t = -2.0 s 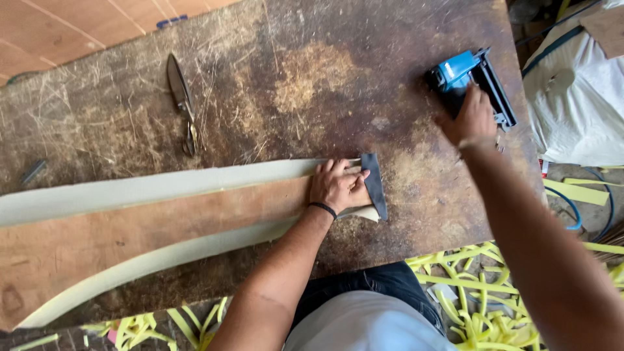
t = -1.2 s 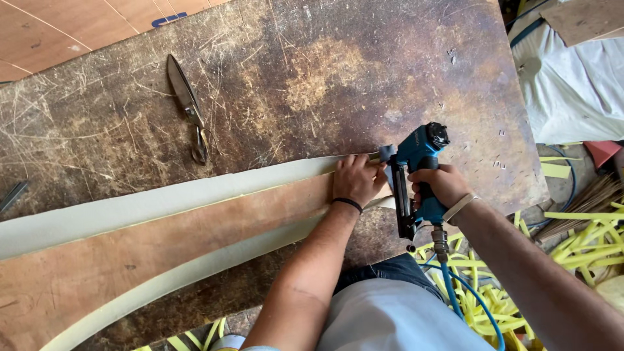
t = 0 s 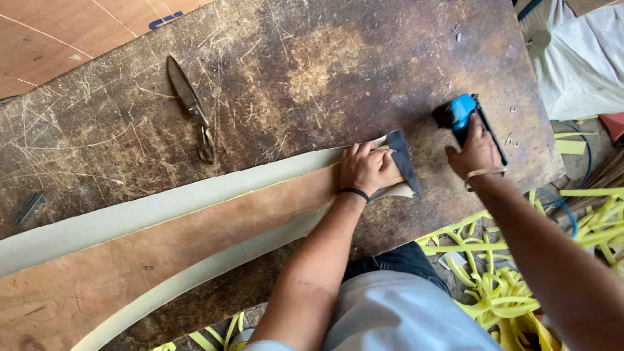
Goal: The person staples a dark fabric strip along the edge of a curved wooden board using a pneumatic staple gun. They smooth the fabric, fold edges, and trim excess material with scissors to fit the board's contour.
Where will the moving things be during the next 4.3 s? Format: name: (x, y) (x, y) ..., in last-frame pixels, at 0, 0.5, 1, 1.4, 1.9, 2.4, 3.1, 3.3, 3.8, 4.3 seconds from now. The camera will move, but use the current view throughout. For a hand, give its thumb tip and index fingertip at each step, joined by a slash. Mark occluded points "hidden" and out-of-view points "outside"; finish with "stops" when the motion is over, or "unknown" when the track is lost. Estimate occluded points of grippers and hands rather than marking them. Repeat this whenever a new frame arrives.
blue pneumatic staple gun: (470, 127) (528, 122) (528, 122) (528, 122) (528, 122) (508, 110) (459, 154) (454, 157) (452, 148) (453, 146)
long curved wooden board: (161, 249) (210, 236) (209, 234) (209, 224) (199, 227) (195, 228) (191, 233) (191, 231) (191, 235) (195, 236)
dark fabric with pale backing: (161, 203) (207, 195) (206, 193) (205, 187) (197, 183) (194, 184) (192, 188) (193, 185) (193, 190) (196, 191)
left hand: (387, 157)/(385, 154) (399, 152)/(385, 150) (400, 158)/(388, 150) (417, 187)/(412, 132) (404, 169)/(411, 162) (404, 176)/(413, 163) (409, 168)/(412, 153) (408, 166)/(406, 157) (403, 168)/(408, 157) (403, 168)/(410, 153)
right hand: (446, 150)/(477, 113) (424, 185)/(428, 182) (417, 190)/(422, 193) (422, 178)/(427, 182) (414, 192)/(419, 173) (463, 132)/(490, 103) (440, 164)/(439, 166) (439, 160)/(436, 162) (444, 146)/(436, 150) (442, 143)/(435, 149)

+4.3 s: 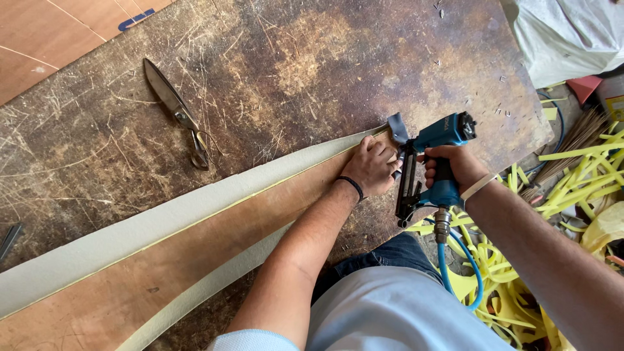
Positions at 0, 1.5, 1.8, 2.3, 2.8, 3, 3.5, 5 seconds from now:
blue pneumatic staple gun: (439, 159) (485, 132) (485, 132) (485, 132) (473, 134) (463, 148) (448, 154) (504, 134)
long curved wooden board: (175, 261) (198, 273) (215, 269) (213, 259) (191, 243) (187, 242) (177, 248) (202, 249)
dark fabric with pale backing: (175, 213) (194, 228) (210, 228) (208, 222) (189, 207) (184, 206) (175, 209) (199, 208)
left hand: (391, 179)/(397, 163) (379, 144)/(375, 144) (391, 146)/(393, 145) (396, 162)/(394, 145) (398, 175)/(393, 154) (397, 174)/(392, 151) (405, 179)/(399, 157) (408, 186)/(411, 161)
right hand: (428, 152)/(422, 159) (393, 150)/(399, 150) (399, 162)/(402, 158) (396, 182)/(394, 167) (442, 162)/(464, 132) (444, 167)/(447, 164) (434, 164)/(441, 170) (407, 194)/(407, 191)

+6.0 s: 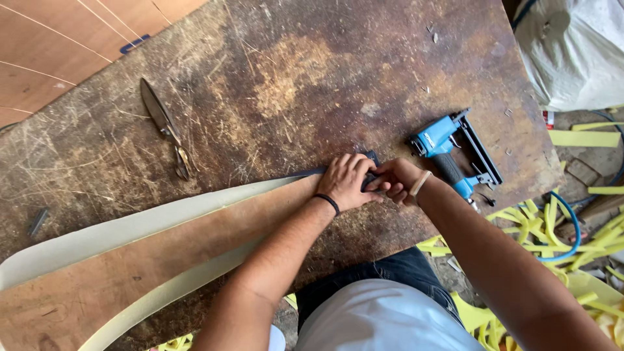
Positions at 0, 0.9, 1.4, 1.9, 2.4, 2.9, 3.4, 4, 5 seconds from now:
blue pneumatic staple gun: (453, 153) (419, 206) (412, 205) (417, 214) (414, 252) (416, 302) (272, 283) (151, 316) (151, 316)
long curved wooden board: (161, 253) (157, 243) (158, 246) (162, 232) (152, 242) (199, 242) (254, 234) (251, 237) (170, 301)
dark fabric with pale backing: (161, 214) (155, 209) (157, 212) (159, 195) (149, 200) (185, 202) (225, 187) (202, 193) (122, 261)
left hand: (377, 198)/(370, 167) (379, 176)/(368, 172) (379, 174)/(372, 168) (364, 184)/(361, 172) (163, 269)/(130, 213) (222, 274)/(191, 208) (214, 234)/(197, 215) (159, 300)/(166, 300) (152, 301)/(159, 310)
right hand: (375, 172)/(370, 188) (423, 223)/(427, 226) (413, 224)/(426, 228) (413, 230)/(420, 239) (416, 255)/(424, 264) (417, 305)/(429, 321) (319, 281)/(315, 243) (215, 300)/(199, 291) outside/(105, 347)

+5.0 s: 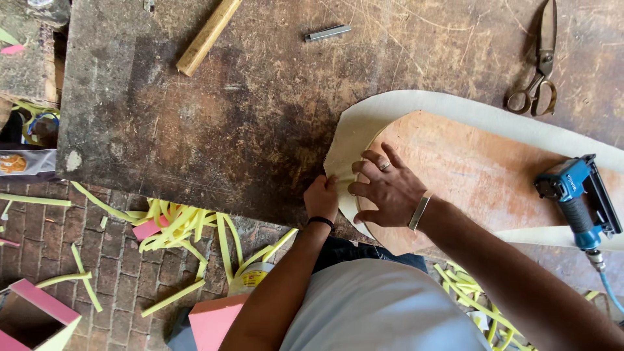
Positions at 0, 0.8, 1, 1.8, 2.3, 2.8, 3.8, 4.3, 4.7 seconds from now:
long curved wooden board: (536, 190) (516, 176) (492, 170) (495, 173) (500, 173) (490, 170) (529, 159) (522, 139) (530, 155)
dark fabric with pale backing: (531, 132) (511, 125) (513, 125) (468, 106) (473, 111) (376, 102) (530, 109) (527, 89) (540, 107)
left hand: (335, 177)/(330, 189) (365, 224)/(361, 227) (371, 224)/(367, 236) (366, 223)/(366, 218) (371, 227)/(376, 230) (348, 135)/(334, 114) (356, 132)/(354, 133) (358, 142)/(356, 141) (368, 145)/(365, 146)
right hand: (355, 223)/(351, 191) (392, 136)/(391, 117) (418, 89)/(420, 74) (398, 95)/(395, 99) (387, 96)/(386, 96) (386, 91)/(385, 91) (432, 125)/(423, 137) (384, 90)/(392, 125) (401, 108)/(392, 127)

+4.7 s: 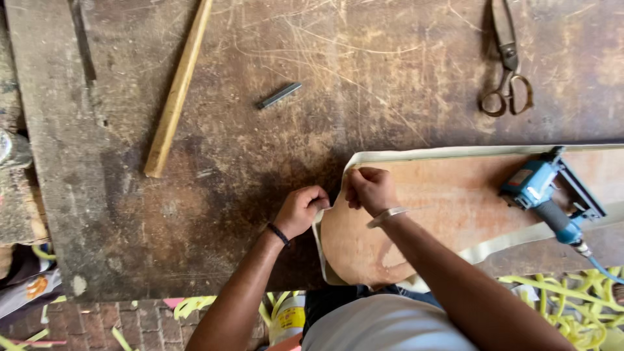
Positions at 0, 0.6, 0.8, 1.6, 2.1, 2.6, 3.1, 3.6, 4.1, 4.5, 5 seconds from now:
blue pneumatic staple gun: (550, 195) (550, 195) (550, 195) (550, 195) (550, 195) (563, 196) (520, 214) (413, 197) (503, 204) (509, 187) (512, 184)
long curved wooden board: (483, 197) (491, 193) (491, 192) (490, 170) (494, 169) (499, 194) (478, 210) (501, 203) (467, 207) (486, 174) (471, 187)
dark fabric with pale backing: (483, 151) (488, 147) (488, 146) (488, 123) (491, 130) (497, 151) (477, 165) (497, 171) (467, 160) (485, 128) (467, 132)
left hand: (328, 202)/(326, 203) (345, 163)/(347, 164) (340, 155)/(339, 157) (352, 159)/(353, 157) (369, 164)/(392, 161) (379, 188)/(388, 163) (386, 187)/(390, 160) (387, 193)/(387, 166) (356, 200)/(350, 175) (336, 201)/(327, 198) (344, 236)/(340, 237)
right hand: (351, 166)/(346, 184) (374, 169)/(374, 160) (376, 176)/(378, 166) (366, 147)/(362, 161) (383, 171)/(387, 189) (542, 233)/(585, 211) (502, 231)/(508, 219) (403, 213)/(405, 212) (488, 234)/(498, 208) (500, 217)/(507, 180) (439, 220)/(433, 208)

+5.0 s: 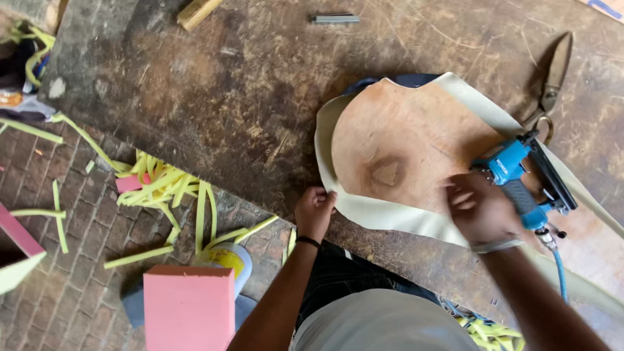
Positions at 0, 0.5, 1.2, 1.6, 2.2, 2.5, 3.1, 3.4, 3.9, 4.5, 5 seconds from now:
blue pneumatic staple gun: (522, 180) (522, 180) (522, 180) (505, 165) (353, 176) (346, 178) (473, 178) (486, 173) stops
long curved wooden board: (478, 171) (454, 176) (439, 173) (459, 180) (459, 205) (467, 210) (446, 194) (469, 188) (474, 176) (466, 195) (480, 193)
dark fabric with pale backing: (492, 112) (468, 111) (449, 116) (468, 112) (456, 115) (463, 116) (453, 124) (474, 128) (484, 114) (473, 138) (480, 132)
left hand: (335, 191)/(330, 193) (317, 181)/(335, 171) (330, 177)/(345, 181) (356, 179)/(336, 162) (359, 173)/(329, 155) (363, 171)/(333, 154) (317, 152)/(303, 137) (339, 122)/(338, 113) (350, 129)/(355, 136) (356, 155)/(367, 154) (380, 161)/(362, 142)
right hand: (440, 191)/(435, 179) (344, 183)/(351, 192) (351, 191)/(346, 187) (496, 202)/(529, 170) (363, 195)/(369, 184) (364, 197)/(370, 184) (458, 209)/(481, 170) (426, 185)/(434, 170) (357, 131)/(365, 155) (358, 159)/(367, 174) (470, 197)/(502, 172)

